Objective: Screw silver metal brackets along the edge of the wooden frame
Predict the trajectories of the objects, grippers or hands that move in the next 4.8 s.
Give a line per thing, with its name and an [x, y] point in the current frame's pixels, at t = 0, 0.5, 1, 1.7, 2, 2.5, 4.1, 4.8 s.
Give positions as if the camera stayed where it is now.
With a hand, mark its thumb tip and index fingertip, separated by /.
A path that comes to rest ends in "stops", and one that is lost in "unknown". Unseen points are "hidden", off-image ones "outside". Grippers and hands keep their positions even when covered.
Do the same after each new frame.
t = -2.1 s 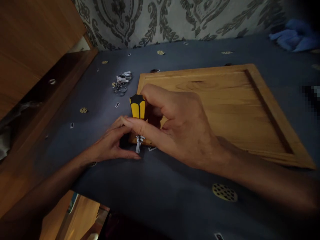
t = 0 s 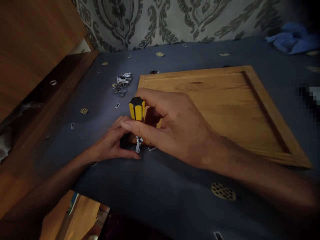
yellow and black screwdriver: [138, 115] [133, 125] [128, 128] [133, 116] [132, 118] [132, 120] [135, 117] [135, 115]
left hand: [143, 159]/[143, 131] [145, 159]/[144, 136] [143, 158]/[143, 137] [141, 158]/[141, 133] [142, 156]/[142, 129] [144, 157]/[144, 130] unknown
right hand: [117, 123]/[138, 124] [118, 133]/[142, 135] [117, 133]/[137, 140] [121, 121]/[140, 128] [119, 125]/[141, 130] [118, 129]/[142, 132] [114, 122]/[128, 121] [122, 116]/[147, 124]

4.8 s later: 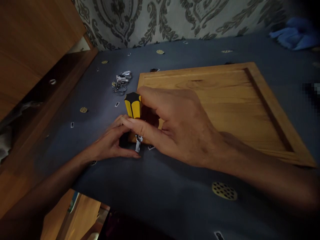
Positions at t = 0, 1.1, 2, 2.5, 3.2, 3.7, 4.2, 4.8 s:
yellow and black screwdriver: [134, 113] [132, 119] [142, 101] [135, 115] [132, 119] [132, 113] [137, 110] [133, 115]
left hand: [142, 159]/[143, 128] [143, 156]/[142, 133] [143, 157]/[138, 138] [141, 157]/[141, 130] [143, 156]/[142, 132] [141, 157]/[140, 132] [143, 158]/[140, 136] [141, 157]/[141, 131]
right hand: [120, 114]/[146, 122] [119, 129]/[135, 128] [120, 105]/[133, 111] [120, 120]/[140, 126] [118, 123]/[135, 128] [118, 119]/[135, 124] [122, 113]/[138, 120] [122, 118]/[136, 126]

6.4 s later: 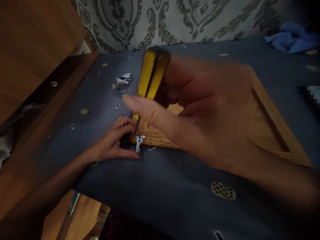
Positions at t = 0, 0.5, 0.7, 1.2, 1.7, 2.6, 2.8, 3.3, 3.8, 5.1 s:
yellow and black screwdriver: [149, 87] [136, 113] [135, 115] [130, 123] [131, 124] [162, 92] [168, 86] [170, 117] [174, 102] [174, 102]
left hand: [143, 159]/[138, 137] [141, 158]/[142, 131] [142, 158]/[140, 133] [142, 157]/[144, 135] [143, 158]/[143, 138] [143, 158]/[140, 138] [143, 159]/[140, 139] [144, 160]/[140, 140] [146, 160]/[141, 139] [150, 162]/[143, 140]
right hand: [117, 98]/[133, 106] [118, 119]/[135, 125] [119, 120]/[135, 126] [117, 129]/[138, 134] [120, 130]/[148, 135] unknown

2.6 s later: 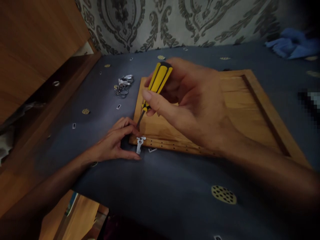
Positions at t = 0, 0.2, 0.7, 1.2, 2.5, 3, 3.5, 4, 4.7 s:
yellow and black screwdriver: [164, 94] [170, 88] [171, 119] [175, 104] stops
silver metal bracket: hidden hidden hidden hidden hidden [148, 135] [152, 145] [152, 146] [151, 148]
left hand: [144, 159]/[140, 139] [144, 160]/[140, 140] [144, 161]/[140, 141] [146, 162]/[141, 141] [151, 163]/[143, 141] [146, 160]/[142, 141] [146, 165]/[143, 136] [154, 166]/[152, 141] [155, 159]/[153, 143]

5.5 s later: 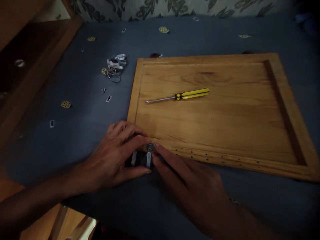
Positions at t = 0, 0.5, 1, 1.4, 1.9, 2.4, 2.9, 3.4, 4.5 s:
left hand: [151, 164]/[150, 145] [150, 169]/[149, 144] [149, 163]/[149, 144] [150, 164]/[149, 145] [151, 171]/[149, 140] [151, 168]/[150, 142] [151, 165]/[150, 142] [150, 165]/[151, 143] [149, 163]/[149, 144]

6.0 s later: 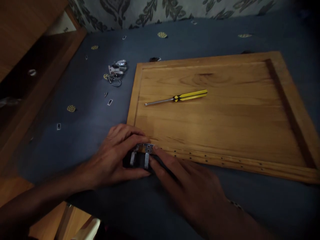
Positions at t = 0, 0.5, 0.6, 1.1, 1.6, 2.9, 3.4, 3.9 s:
silver metal bracket: [147, 155] [147, 154] [147, 155] [150, 156] [154, 153] [154, 153] [153, 153] [150, 155]
small dark screw: [106, 95] [106, 95] [106, 95] [106, 95] [106, 95] [107, 99] [110, 98] [136, 148]
left hand: [152, 169]/[149, 143] [152, 167]/[148, 146] [152, 166]/[148, 146] [155, 171]/[151, 147] [159, 169]/[150, 149] [159, 169]/[150, 149] [157, 172]/[151, 148] [153, 165]/[149, 148]
right hand: [168, 173]/[151, 162] [168, 175]/[147, 158] [166, 174]/[147, 158] [172, 155]/[156, 150] [111, 100]/[111, 92] [110, 101]/[110, 93] [113, 97]/[115, 97] [136, 148]/[150, 149]

